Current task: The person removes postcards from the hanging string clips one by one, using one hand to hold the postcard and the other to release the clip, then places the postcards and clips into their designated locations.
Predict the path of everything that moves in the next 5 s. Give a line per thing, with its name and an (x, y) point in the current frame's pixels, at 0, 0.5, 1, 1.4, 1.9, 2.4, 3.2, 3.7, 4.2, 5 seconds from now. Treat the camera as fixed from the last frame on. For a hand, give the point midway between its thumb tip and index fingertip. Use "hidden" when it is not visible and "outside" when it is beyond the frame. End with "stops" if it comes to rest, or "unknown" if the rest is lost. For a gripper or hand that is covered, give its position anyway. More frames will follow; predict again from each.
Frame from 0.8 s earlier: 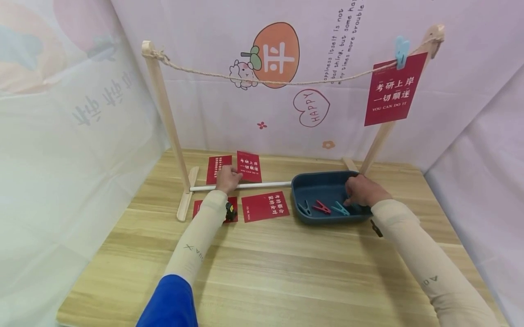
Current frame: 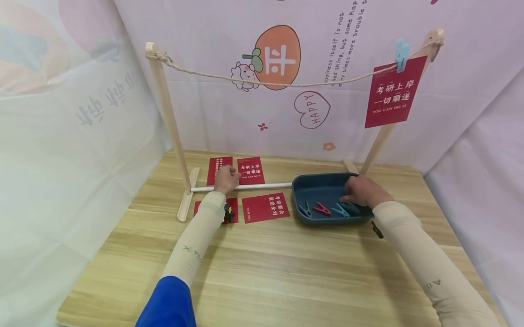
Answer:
left hand: (244, 173) (247, 171) (251, 167) (257, 162) (267, 158) (275, 154) (294, 150) (309, 151) (324, 151) (344, 135)
right hand: (349, 199) (342, 191) (341, 184) (344, 178) (345, 177) (347, 172) (357, 163) (366, 151) (370, 145) (383, 122)

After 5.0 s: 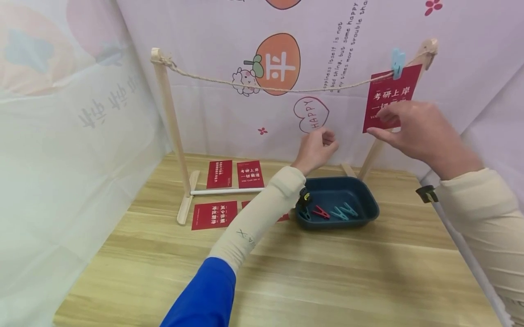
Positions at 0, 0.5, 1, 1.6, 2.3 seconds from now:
left hand: (342, 139) (354, 136) (366, 129) (373, 127) (371, 126)
right hand: (380, 126) (396, 101) (410, 72) (402, 53) (399, 56)

